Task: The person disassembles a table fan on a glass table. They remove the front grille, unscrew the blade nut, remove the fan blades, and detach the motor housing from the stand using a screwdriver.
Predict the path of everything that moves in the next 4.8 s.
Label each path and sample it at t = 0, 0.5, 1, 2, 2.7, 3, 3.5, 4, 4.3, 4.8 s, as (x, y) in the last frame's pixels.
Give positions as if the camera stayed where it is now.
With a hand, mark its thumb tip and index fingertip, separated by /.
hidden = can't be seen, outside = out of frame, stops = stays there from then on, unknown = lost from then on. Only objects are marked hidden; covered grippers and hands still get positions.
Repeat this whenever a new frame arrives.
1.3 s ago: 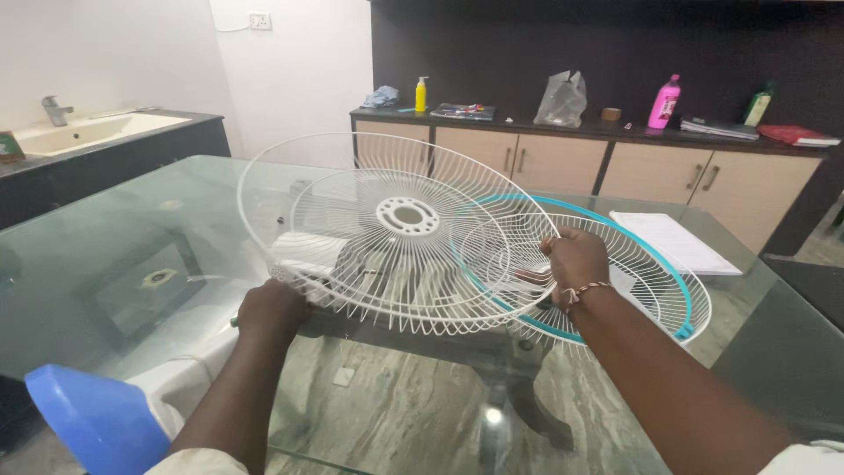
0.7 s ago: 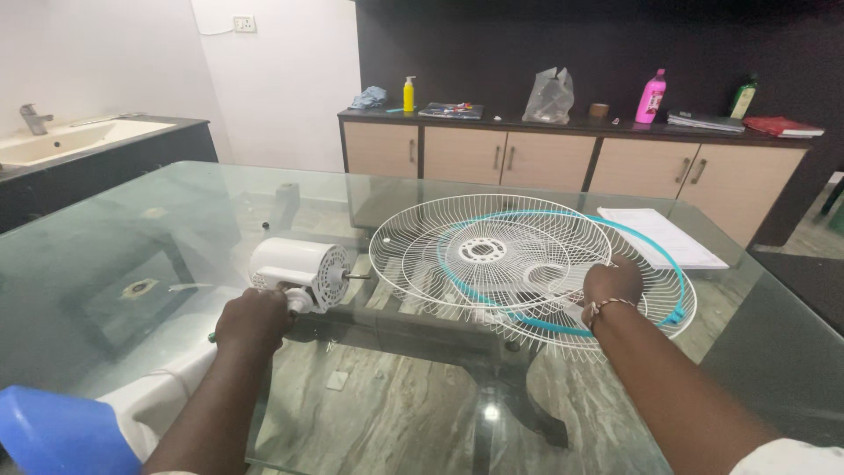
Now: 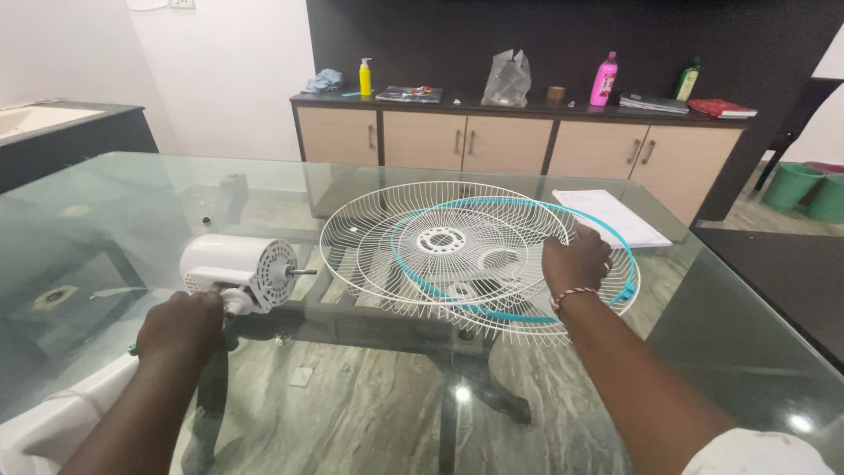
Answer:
white fan body with blue base: (119, 376) (101, 386) (52, 350) (107, 302) (86, 289) (88, 292) (75, 289) (96, 285) (107, 276) (103, 284)
green-handled screwdriver: (135, 350) (145, 350) (120, 325) hidden (220, 413) (219, 415) (198, 425) (193, 414) (183, 373) (193, 338)
left hand: (227, 342)/(210, 311) (208, 316)/(209, 308) (205, 319)/(208, 312) (196, 324)/(210, 279) (227, 325)/(209, 324) (223, 325)/(215, 319) (193, 329)/(197, 334) (182, 307)/(174, 321) (204, 275)/(192, 306) (194, 279)/(174, 306)
right hand: (553, 244)/(575, 235) (366, 235)/(364, 203) (286, 304)/(280, 254) (284, 337)/(292, 287) (288, 335)/(279, 284) (276, 355)/(285, 270) (254, 377)/(263, 291) (214, 385)/(259, 282) (193, 361)/(279, 277) (161, 361)/(234, 250)

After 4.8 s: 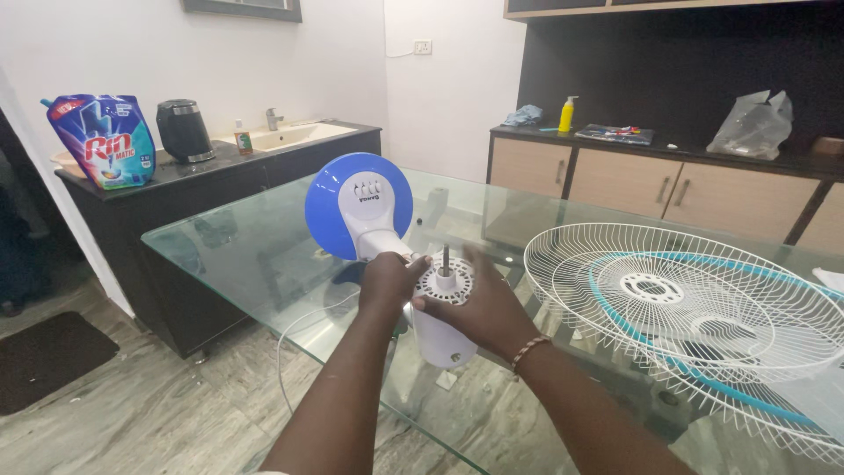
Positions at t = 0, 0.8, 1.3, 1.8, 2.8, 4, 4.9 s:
white fan body with blue base: (384, 247) (385, 253) (378, 255) (393, 260) (408, 250) (463, 239) (463, 242)
green-handled screwdriver: (418, 303) (433, 270) (438, 272) (472, 216) (492, 242) (508, 229) (505, 227)
left hand: (429, 259)/(408, 276) (397, 231)/(401, 236) (407, 237)/(416, 238) (448, 234)/(448, 255) (462, 267)/(453, 260) (479, 254)/(474, 269) (465, 276)/(494, 247)
right hand: (415, 309)/(470, 244) (424, 304)/(443, 228) (448, 282)/(437, 258) (467, 210)/(465, 210) (478, 236)/(496, 237) (504, 222)/(517, 198) (501, 227)/(509, 198)

